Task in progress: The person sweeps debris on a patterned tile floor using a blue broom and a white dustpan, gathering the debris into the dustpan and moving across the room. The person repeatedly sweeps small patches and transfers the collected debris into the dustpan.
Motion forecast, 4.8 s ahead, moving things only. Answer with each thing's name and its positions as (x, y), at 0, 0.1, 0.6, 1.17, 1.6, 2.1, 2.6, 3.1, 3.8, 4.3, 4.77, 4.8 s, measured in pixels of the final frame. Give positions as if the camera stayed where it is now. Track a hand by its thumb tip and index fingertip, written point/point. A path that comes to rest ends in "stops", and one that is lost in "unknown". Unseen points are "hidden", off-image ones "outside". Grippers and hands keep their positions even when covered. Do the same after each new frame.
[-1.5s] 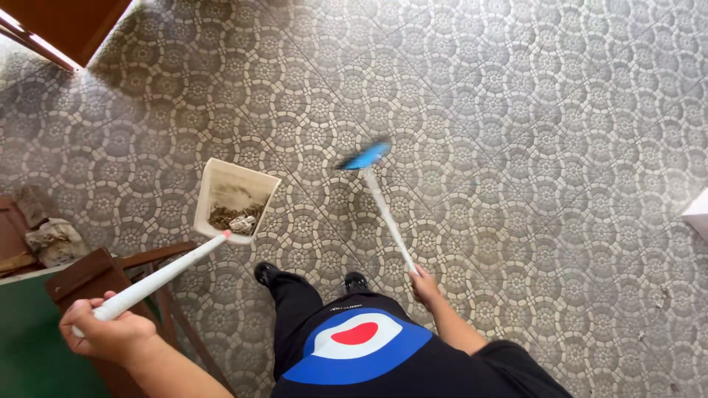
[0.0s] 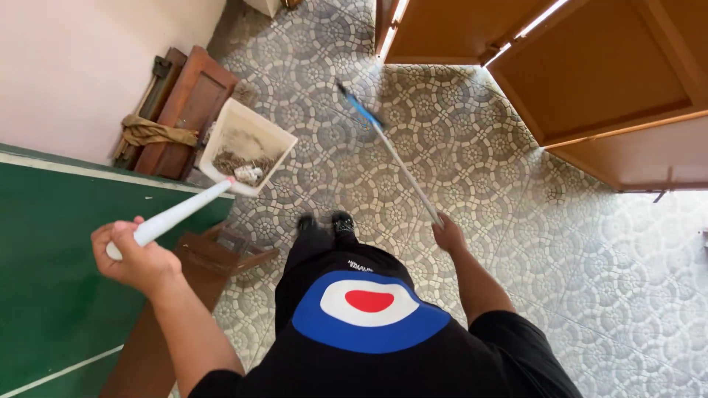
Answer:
white long-handled dustpan: (247, 154) (252, 134) (267, 69) (291, 48) (275, 26) (307, 141) (369, 264) (468, 333) (414, 306) (371, 307) outside outside
blue broom with pale handle: (370, 117) (359, 85) outside outside (312, 8) (300, 25) (313, 187) (363, 103) (302, 263) (300, 58) (312, 286) (315, 307)
left hand: (122, 229)/(129, 239) (127, 210)/(138, 221) (149, 141)/(154, 148) (248, 142)/(246, 138) (267, 147)/(271, 148) (368, 259)/(373, 257) (484, 383)/(485, 378) (618, 397)/(620, 392) (564, 392)/(564, 385) (577, 386)/(572, 376) outside outside
right hand: (433, 222)/(438, 212) (420, 192)/(425, 184) (403, 71)/(402, 60) (394, 20)/(392, 18) (431, 50)/(425, 45) (377, 63)/(367, 52) (432, 110)/(421, 107) (401, 143)/(400, 142) (395, 122)/(389, 116) (335, 81)/(338, 83) (377, 257)/(377, 259) (372, 270)/(372, 271)

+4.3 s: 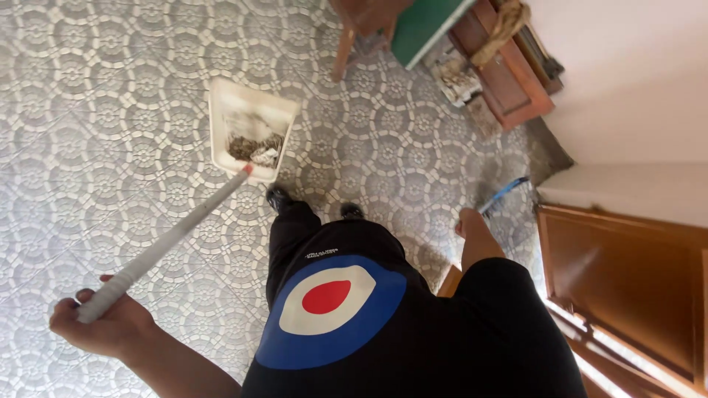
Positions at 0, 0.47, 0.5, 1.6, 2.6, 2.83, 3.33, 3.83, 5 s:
white long-handled dustpan: (252, 136) (108, 146) (93, 142) outside outside outside outside (172, 74) hidden
blue broom with pale handle: (498, 196) (288, 95) (266, 86) outside outside outside outside (354, 115) (533, 191)
left hand: (61, 309)/(76, 308) outside outside outside outside outside outside (49, 112)/(43, 125) unknown
right hand: (463, 217)/(459, 218) (285, 174)/(284, 173) (275, 162)/(274, 162) (131, 20)/(131, 6) outside outside (291, 75)/(315, 79) (401, 222)/(417, 230) (470, 244)/(473, 244)

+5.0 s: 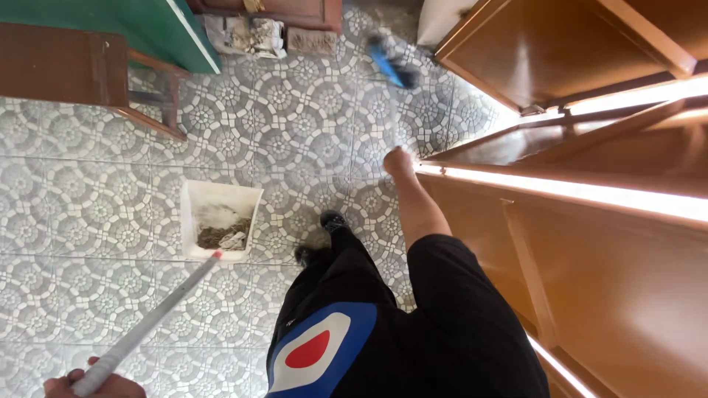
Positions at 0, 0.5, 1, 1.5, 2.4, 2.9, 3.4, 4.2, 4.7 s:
white long-handled dustpan: hidden hidden hidden hidden (90, 375) outside outside outside outside
blue broom with pale handle: (389, 70) (283, 129) (404, 34) (218, 182) (278, 203) (36, 270) (136, 203) outside (58, 152)
right hand: (390, 161)/(394, 157) (380, 247)/(376, 243) (398, 113)/(400, 110) (307, 213)/(307, 208) (286, 254)/(289, 250) (178, 252)/(183, 253) (225, 233)/(226, 235) (117, 207)/(128, 201) (121, 192)/(124, 190)

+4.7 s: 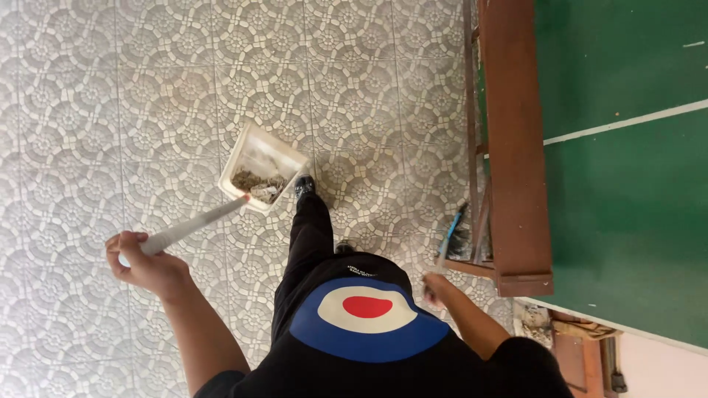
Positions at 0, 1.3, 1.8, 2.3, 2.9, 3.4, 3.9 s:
white long-handled dustpan: (262, 172) (302, 166) (294, 130) (296, 164) (247, 82) outside outside
blue broom with pale handle: (450, 234) (472, 275) (373, 154) (434, 225) (323, 97) outside outside
left hand: (122, 237)/(130, 252) (147, 227)/(154, 238) (141, 193)/(147, 207) (125, 201)/(132, 212) (105, 106)/(106, 126) outside outside
right hand: (423, 281)/(424, 283) (422, 261)/(424, 260) (373, 219)/(377, 220) (438, 315)/(441, 311) (326, 165)/(328, 166) (363, 7)/(362, 9) outside

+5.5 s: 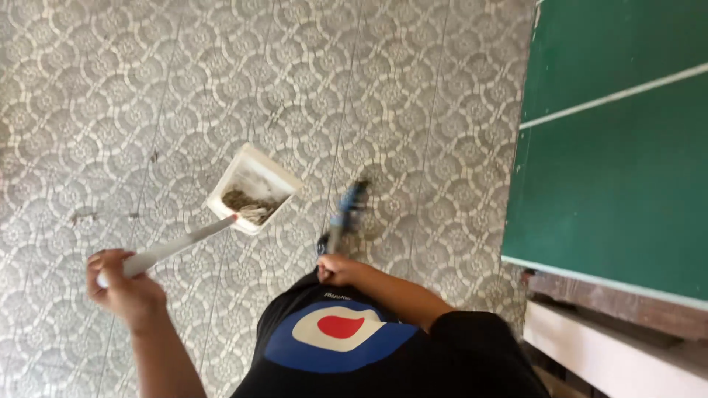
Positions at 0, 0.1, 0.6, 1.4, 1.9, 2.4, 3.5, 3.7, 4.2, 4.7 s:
white long-handled dustpan: (252, 195) (237, 177) (228, 123) (287, 209) (404, 296) (494, 353) (438, 354) (407, 333) (374, 364) outside
blue broom with pale handle: (347, 206) (313, 182) (406, 98) (252, 117) (281, 172) (502, 291) (452, 302) (338, 257) (231, 270) (426, 374)
left hand: (120, 255)/(120, 265) (97, 238)/(99, 249) (119, 200)/(123, 211) (313, 351)/(329, 349) outside/(496, 390) outside outside outside outside outside
right hand: (319, 265)/(325, 261) (318, 245)/(321, 240) (492, 191)/(496, 190) (324, 130)/(332, 127) (430, 151)/(437, 144) (457, 219)/(446, 227) (423, 207)/(418, 218) (351, 156)/(351, 158) (328, 194)/(327, 195) (378, 292)/(378, 292)

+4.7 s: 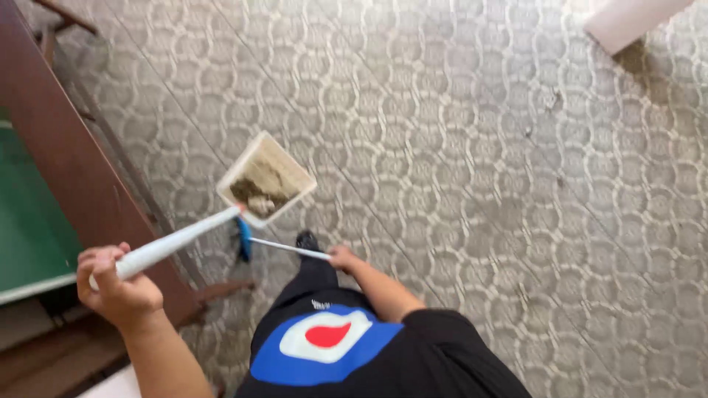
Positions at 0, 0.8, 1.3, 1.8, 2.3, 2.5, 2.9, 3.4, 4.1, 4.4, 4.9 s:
white long-handled dustpan: (264, 184) (216, 103) (257, 43) outside outside outside outside outside outside outside outside
blue broom with pale handle: (246, 239) (320, 89) (297, 85) (532, 61) (228, 54) (219, 91) outside outside outside (494, 2) outside
left hand: (104, 252)/(113, 272) (53, 151)/(58, 165) (99, 49)/(102, 65) outside outside outside outside outside outside outside outside
right hand: (334, 258)/(331, 256) (373, 208)/(372, 207) (361, 142)/(360, 143) (477, 124)/(469, 127) (350, 77)/(345, 80) (315, 87)/(311, 89) (420, 62)/(417, 73) (399, 26)/(406, 31) (394, 12)/(395, 21) (472, 43)/(472, 55) outside

